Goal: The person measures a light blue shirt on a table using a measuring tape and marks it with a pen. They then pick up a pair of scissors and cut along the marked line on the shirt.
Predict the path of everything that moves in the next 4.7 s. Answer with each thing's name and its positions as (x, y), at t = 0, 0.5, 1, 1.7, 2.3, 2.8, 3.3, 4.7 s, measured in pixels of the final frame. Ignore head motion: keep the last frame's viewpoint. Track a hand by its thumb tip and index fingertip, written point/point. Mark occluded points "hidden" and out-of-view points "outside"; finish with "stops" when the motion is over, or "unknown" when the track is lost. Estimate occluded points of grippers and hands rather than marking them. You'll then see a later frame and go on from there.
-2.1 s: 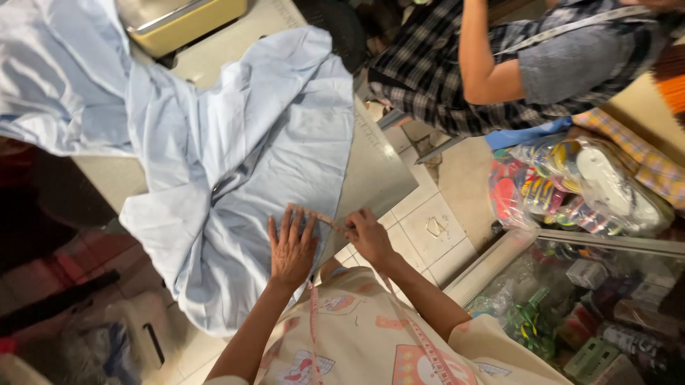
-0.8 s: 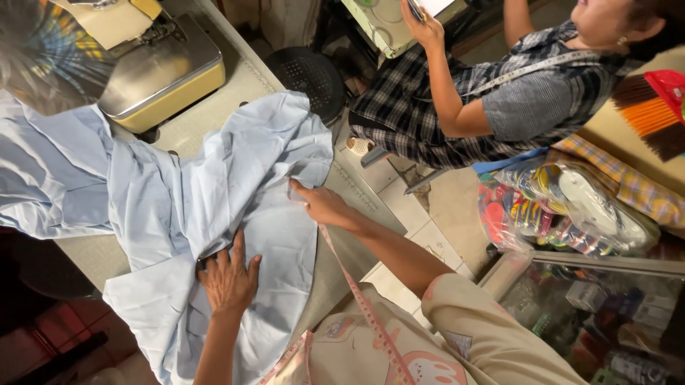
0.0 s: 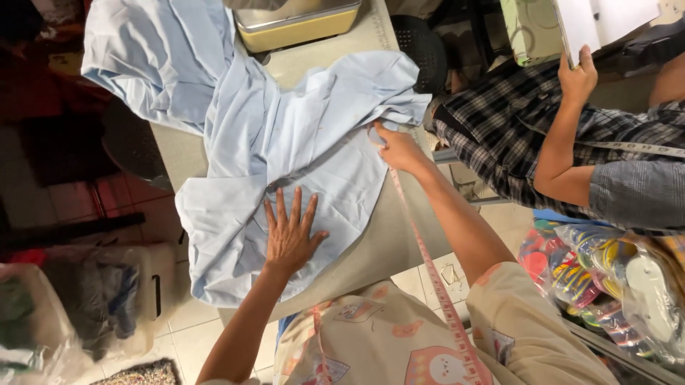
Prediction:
light blue shirt: (273, 155) (281, 154) (284, 163) stops
pink measuring tape: (394, 176) (430, 231) (342, 240) (348, 252) (347, 250) (352, 257) (361, 263) (357, 253)
small red marking pen: hidden hidden hidden hidden hidden (395, 235) (319, 221) hidden
left hand: (328, 232)/(315, 195) (358, 271)/(355, 238) (352, 290)/(351, 257) (328, 262)/(334, 248) (324, 262)/(336, 245) (326, 261)/(335, 244) (329, 259)/(334, 244) (336, 258)/(345, 237)
right hand: (382, 152)/(374, 125) (426, 226)/(428, 218) (356, 251)/(355, 246) (360, 259)/(363, 260) (361, 255)/(367, 257) (387, 238)/(388, 231) (311, 224)/(312, 219) (372, 264)/(373, 256)

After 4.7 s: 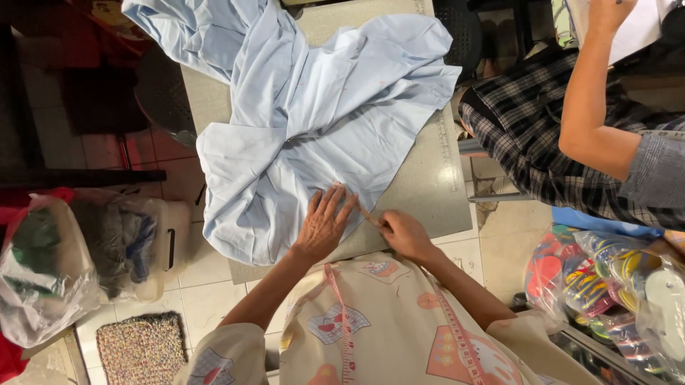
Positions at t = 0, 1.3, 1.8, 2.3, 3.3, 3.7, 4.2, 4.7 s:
light blue shirt: (305, 118) (313, 80) (309, 86) (304, 95) (302, 109) (307, 101) (316, 102) (315, 102)
pink measuring tape: (367, 216) (404, 155) (405, 182) (427, 212) (398, 146) (436, 175) (420, 126) (461, 179)
left hand: (346, 218)/(357, 195) (375, 83)/(371, 51) (303, 111)/(298, 100) (193, 128)/(191, 129) (342, 232)/(305, 194) (346, 151)/(340, 139) (358, 148)/(326, 113) (394, 181)/(380, 144)
right hand: (380, 230)/(383, 223) (395, 140)/(385, 135) (388, 151)/(385, 119) (411, 187)/(404, 150) (376, 103)/(365, 87) (408, 133)/(391, 108) (417, 162)/(396, 133) (451, 159)/(463, 150)

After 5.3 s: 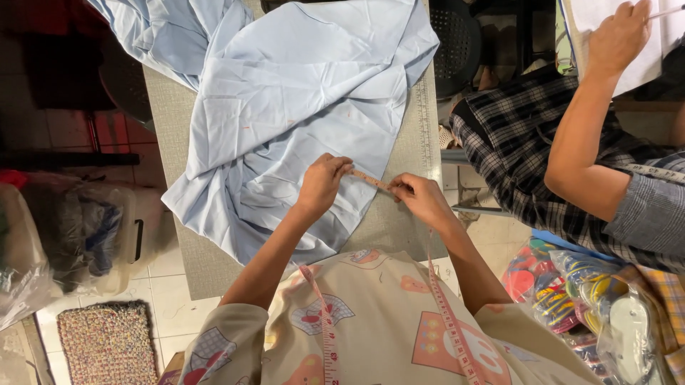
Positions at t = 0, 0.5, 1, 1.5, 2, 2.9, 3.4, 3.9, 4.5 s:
pink measuring tape: (372, 181) (372, 171) (376, 173) (376, 174) (380, 176) (420, 201) (420, 203) (379, 174) (370, 183)
small red marking pen: hidden hidden hidden (408, 180) (430, 172) hidden hidden hidden (397, 200)
left hand: (347, 164)/(350, 163) (338, 160)/(335, 154) (343, 179)/(350, 168) (357, 189)/(356, 169) (356, 192)/(355, 170) (359, 187)/(356, 168) (355, 189)/(356, 170) (358, 192)/(356, 170) (328, 204)/(319, 184)
right hand: (394, 190)/(390, 187) (395, 179)/(395, 179) (398, 180)/(400, 180) (398, 180)/(398, 181) (428, 161)/(428, 150) (332, 153)/(331, 153) (332, 152)/(336, 158) (391, 161)/(399, 166) (384, 200)/(386, 196)

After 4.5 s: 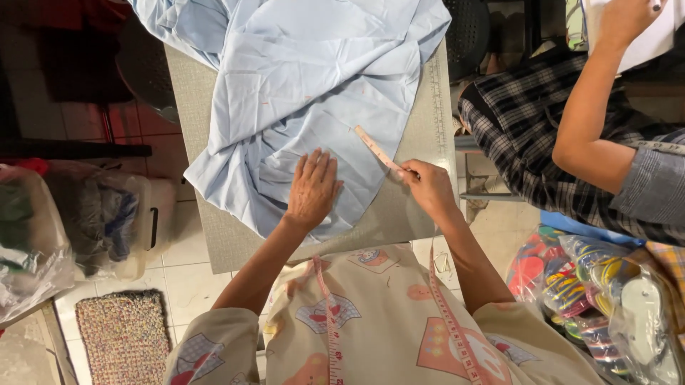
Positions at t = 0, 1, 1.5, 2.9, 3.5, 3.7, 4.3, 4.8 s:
light blue shirt: (310, 96) (310, 96) (310, 96) (310, 96) (310, 96) (310, 96) (306, 82) (286, 50)
pink measuring tape: (385, 158) (366, 190) (368, 192) (402, 222) (364, 188) (372, 198) (425, 163) (387, 143)
small red marking pen: (412, 174) hidden hidden hidden (392, 199) (390, 205) hidden hidden
left hand: (344, 179)/(335, 159) (347, 212)/(349, 194) (360, 211)/(362, 191) (358, 209)/(361, 193) (358, 215)/(363, 189) (355, 214)/(362, 185) (373, 140)/(362, 102) (349, 65)/(332, 26)
right hand: (399, 175)/(401, 172) (386, 200)/(386, 201) (385, 199)/(385, 201) (329, 167)/(334, 171) (382, 208)/(386, 193) (382, 210)/(386, 202) (426, 172)/(423, 174) (393, 156)/(388, 155)

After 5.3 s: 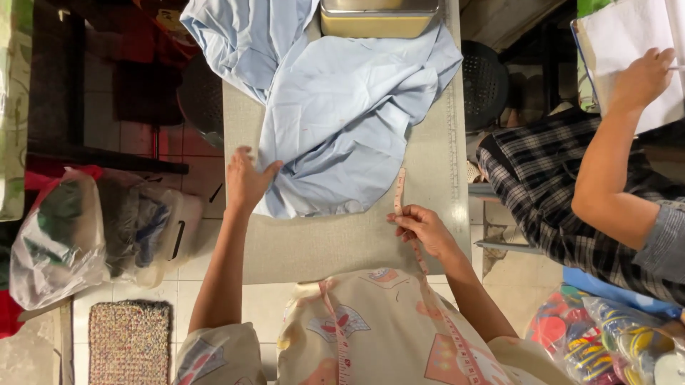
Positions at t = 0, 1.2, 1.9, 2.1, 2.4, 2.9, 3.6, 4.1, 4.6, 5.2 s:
light blue shirt: (326, 112) (322, 137) (328, 151) (325, 152) (330, 143) (328, 138) (329, 139) (325, 152) stops
pink measuring tape: (399, 201) (404, 206) (403, 241) (398, 218) (385, 221) (395, 181) (442, 202) (386, 221) (391, 225) (391, 225)
small red marking pen: hidden hidden hidden hidden (398, 205) (419, 183) (462, 217) (414, 223) (420, 229) (423, 231)
left hand: (283, 164)/(248, 149) (254, 189)/(262, 182) (282, 266)/(276, 272) (339, 206)/(344, 197) (361, 237)/(368, 215) (366, 208)/(361, 162) (378, 255)/(387, 217) (369, 253)/(371, 235) (363, 235)/(365, 216) (365, 240)/(367, 217)
right hand: (396, 219)/(395, 218) (397, 221)/(399, 221) (408, 262)/(410, 259) (410, 217)/(412, 214) (384, 202)/(386, 201) (406, 183)/(407, 173) (451, 211)/(451, 207) (402, 226)/(403, 223) (408, 231)/(409, 230) (413, 233)/(414, 232)

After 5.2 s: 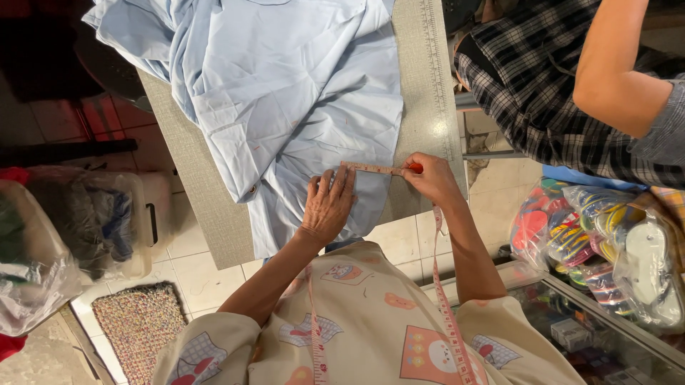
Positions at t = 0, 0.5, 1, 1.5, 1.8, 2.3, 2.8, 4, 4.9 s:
light blue shirt: (286, 96) (286, 96) (286, 96) (286, 96) (286, 96) (286, 96) (286, 96) (288, 74) (290, 78)
pink measuring tape: (380, 169) (380, 169) (366, 169) (398, 185) (395, 184) (357, 167) (377, 168) (410, 121) (412, 203)
small red marking pen: (414, 167) (412, 166) (390, 152) (353, 159) (350, 159) (368, 154) (408, 177) hidden hidden
left hand: (354, 192)/(352, 167) (352, 191)/(351, 168) (354, 193)/(349, 170) (347, 193)/(347, 173) (343, 194)/(346, 175) (350, 195)/(348, 170) (354, 198)/(356, 168) (380, 192)/(383, 145) (349, 122)/(343, 95)
right hand: (404, 171)/(405, 169) (404, 170)/(405, 168) (387, 154)/(384, 147) (342, 159)/(348, 157) (340, 158)/(344, 157) (366, 145)/(364, 141) (399, 178)/(402, 172) (405, 74)/(392, 42) (409, 159)/(399, 135)

